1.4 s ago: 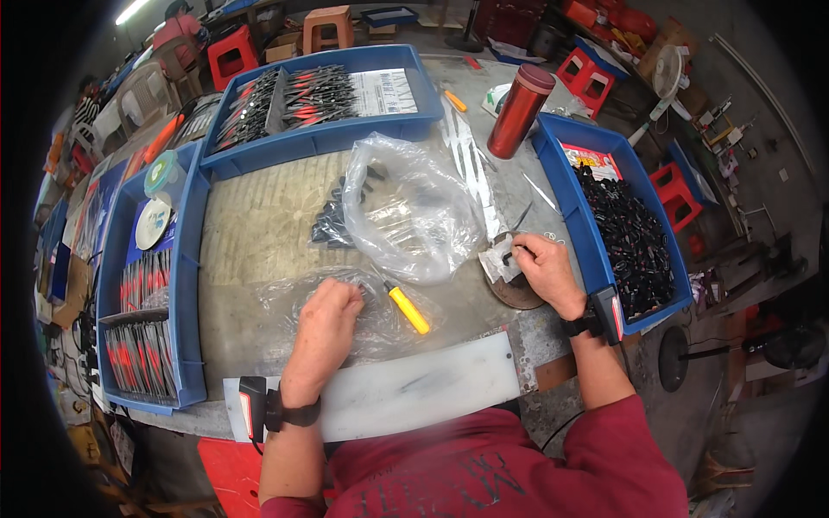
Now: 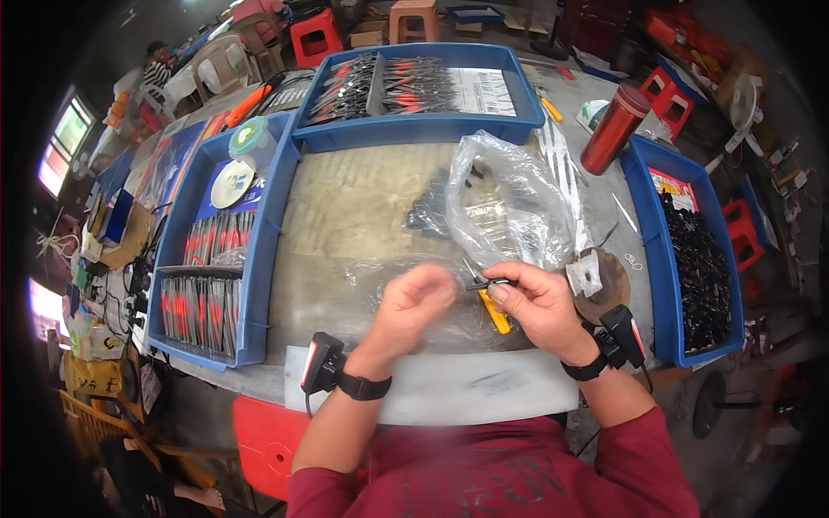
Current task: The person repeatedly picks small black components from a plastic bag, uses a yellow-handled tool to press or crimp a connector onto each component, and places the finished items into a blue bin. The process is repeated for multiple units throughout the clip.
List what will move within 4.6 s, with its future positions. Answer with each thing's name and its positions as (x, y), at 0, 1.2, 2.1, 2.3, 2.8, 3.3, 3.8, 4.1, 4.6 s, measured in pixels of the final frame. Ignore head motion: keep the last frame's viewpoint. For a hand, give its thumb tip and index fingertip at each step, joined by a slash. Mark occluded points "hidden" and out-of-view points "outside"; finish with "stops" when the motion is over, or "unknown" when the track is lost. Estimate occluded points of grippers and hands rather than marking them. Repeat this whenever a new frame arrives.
small black plastic component: (487, 284) (470, 298) (471, 304) (470, 304) (470, 300) (474, 298) (475, 300) (473, 294) (477, 290)
left hand: (451, 292)/(451, 289) (452, 292)/(457, 293) (450, 300)/(456, 301) (449, 298)/(457, 302) (450, 293)/(458, 297) (454, 295)/(461, 288) (461, 301)/(470, 292) (457, 292)/(462, 275) (454, 293)/(460, 286)
right hand: (496, 290)/(485, 273) (481, 300)/(470, 287) (481, 303)/(471, 292) (480, 303)/(469, 292) (481, 300)/(468, 288) (487, 290)/(469, 294) (485, 297)/(472, 293) (488, 289)/(473, 287) (488, 290)/(476, 283)

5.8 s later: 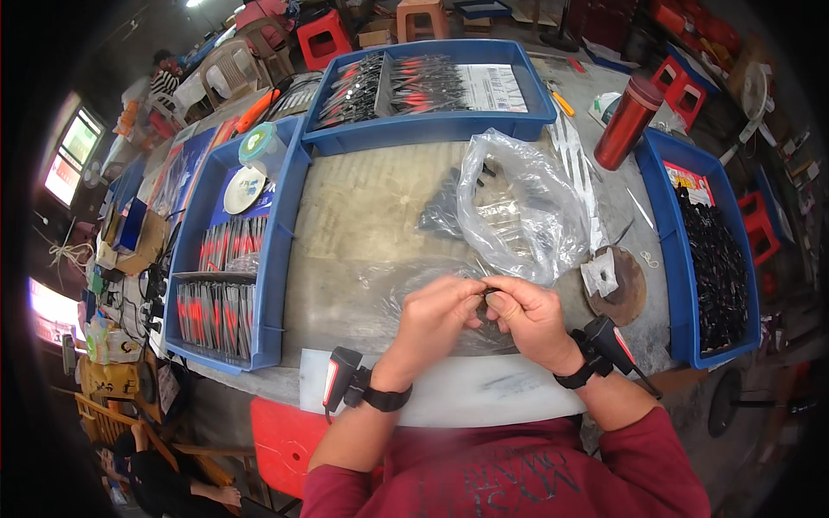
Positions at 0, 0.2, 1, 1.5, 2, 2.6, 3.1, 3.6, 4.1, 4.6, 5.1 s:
small black plastic component: (488, 294) (489, 291) (488, 286) (633, 246) hidden hidden hidden hidden hidden hidden hidden
small black plastic component: hidden hidden hidden hidden hidden hidden hidden hidden (484, 275) (493, 295) (511, 315)
left hand: (476, 298)/(483, 286) (472, 297)/(475, 286) (468, 298)/(472, 291) (460, 303)/(459, 295) (462, 303)/(462, 299) (474, 308)/(473, 299) (482, 310)/(481, 301) (486, 307)/(483, 299) (477, 291)/(485, 280) (486, 306)/(493, 293) (490, 316)/(491, 305)
right hand: (491, 296)/(481, 282) (497, 292)/(482, 277) (494, 288)/(477, 277) (639, 261)/(635, 245) (724, 256)/(729, 245) (616, 220)/(615, 207) (489, 195)/(485, 190) (493, 195)/(497, 194) (496, 291)/(502, 286) (506, 304)/(501, 279) (514, 320)/(514, 302)

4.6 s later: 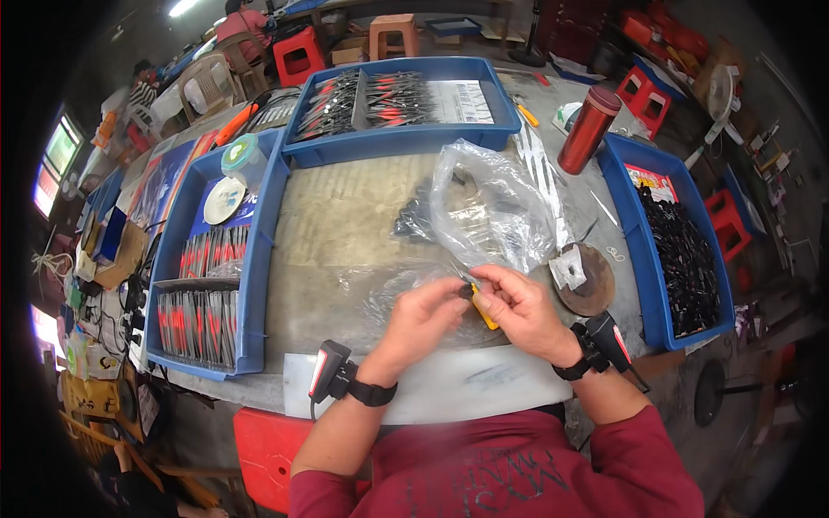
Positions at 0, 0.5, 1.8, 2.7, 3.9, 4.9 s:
small black plastic component: (468, 291) (486, 309) (572, 268) (575, 265) (469, 292) (489, 275)
left hand: (461, 302)/(467, 290) (466, 312)/(466, 300) (457, 306)/(458, 298) (425, 296)/(429, 292) (452, 294)/(455, 292) (455, 304)/(458, 297)
right hand: (481, 298)/(474, 275) (489, 314)/(488, 296) (577, 265)/(580, 265) (584, 260)/(585, 257) (486, 290)/(476, 282) (500, 278)/(493, 271)

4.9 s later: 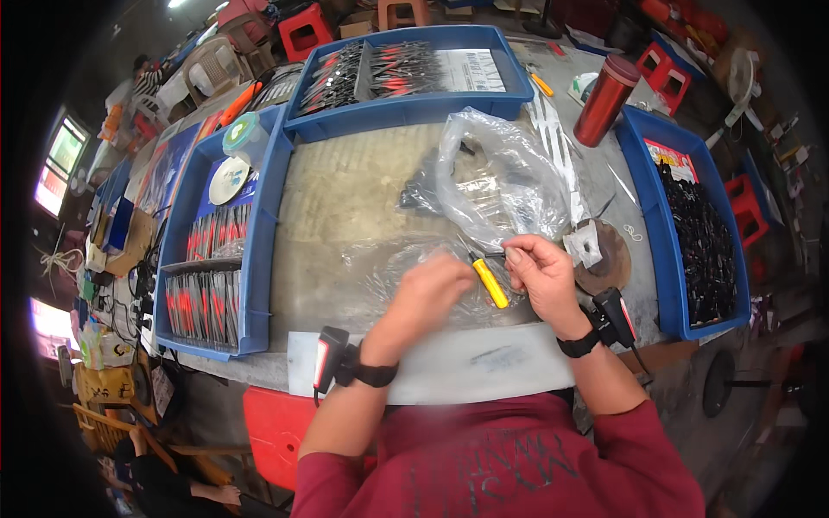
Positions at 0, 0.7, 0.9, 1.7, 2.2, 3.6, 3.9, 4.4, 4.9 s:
small black plastic component: (499, 251) (498, 252) (502, 250) (486, 265) (483, 270) (481, 273) (482, 272) (480, 281) (480, 279)
left hand: (463, 280)/(465, 274) (477, 299)/(481, 295) (462, 266)/(464, 264) (464, 265)/(467, 266) (463, 268)/(467, 268) (465, 273)/(470, 268) (466, 274)/(473, 266) (464, 280)/(474, 276) (470, 287)/(478, 278)
right hand: (510, 254)/(503, 246) (509, 252)/(502, 245) (511, 252)/(504, 244) (498, 263)/(490, 253) (494, 268)/(486, 259) (495, 273)/(485, 265) (494, 273)/(485, 264) (491, 277)/(486, 271) (492, 278)/(489, 273)

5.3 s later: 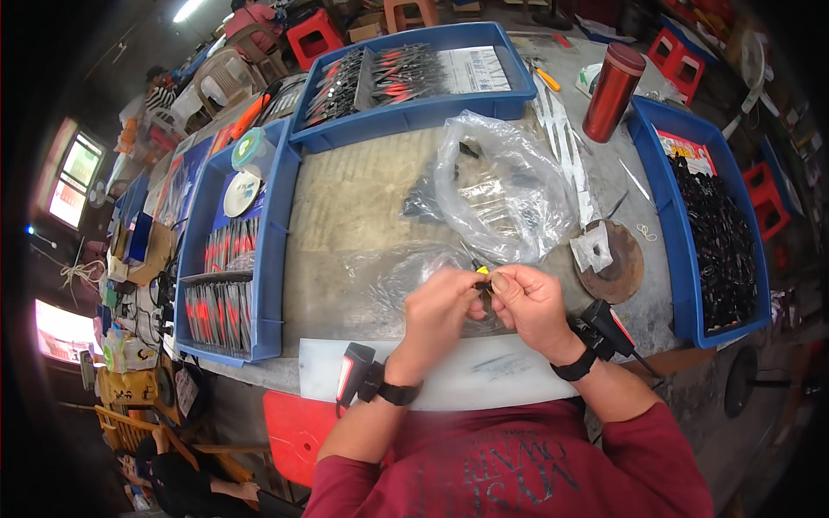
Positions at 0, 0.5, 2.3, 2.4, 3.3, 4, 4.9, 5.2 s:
small black plastic component: (483, 285) (486, 280) (490, 282) (492, 280) (723, 214) hidden hidden hidden
left hand: (474, 288)/(482, 278) (471, 288)/(474, 284) (478, 291)/(482, 287) (478, 290)/(481, 287) (467, 297)/(468, 297) (463, 280)/(463, 273) (465, 275)/(464, 272) (458, 267)/(456, 266)
right hand: (494, 279)/(484, 280) (500, 278)/(492, 274) (499, 279)/(489, 272) (500, 278)/(490, 270) (725, 209)/(721, 213) (563, 188)/(557, 179) (477, 185)/(483, 179) (472, 183)/(476, 173)

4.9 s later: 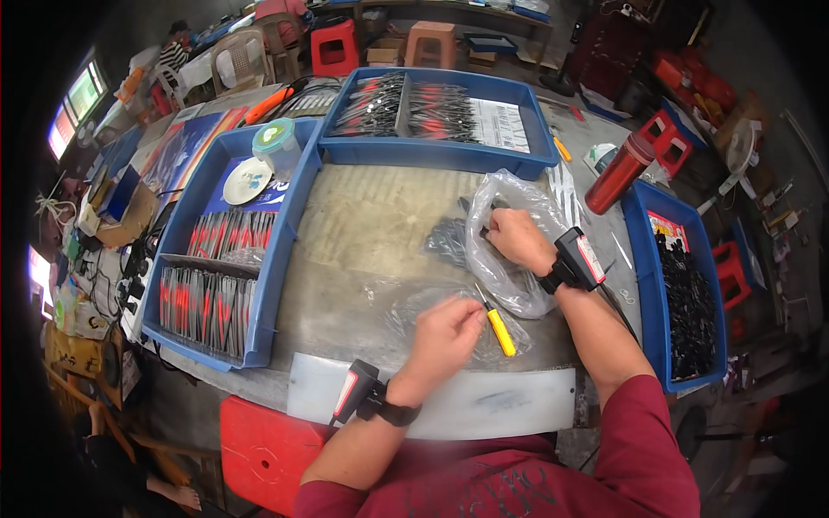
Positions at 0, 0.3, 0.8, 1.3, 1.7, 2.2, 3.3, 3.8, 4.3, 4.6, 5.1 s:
small black plastic component: (484, 232) (486, 228) (509, 236) (536, 279) (549, 284) (584, 285) (601, 300) (585, 305) stops
left hand: (482, 314)/(480, 311) (476, 306)/(472, 305) (449, 290)/(446, 285) (450, 310)/(452, 307) (446, 314)/(453, 306) (461, 307)/(457, 305) (463, 306)/(458, 306) (474, 323)/(473, 319) (498, 351)/(500, 343) (494, 352)/(497, 344) (493, 346)/(497, 339)
right hand: (488, 234)/(494, 229) (484, 231)/(489, 222) (512, 247)/(513, 242) (536, 291)/(528, 268) (546, 290)/(544, 271) (580, 290)/(580, 271) (604, 307)/(603, 300) (590, 301)/(595, 304) stops

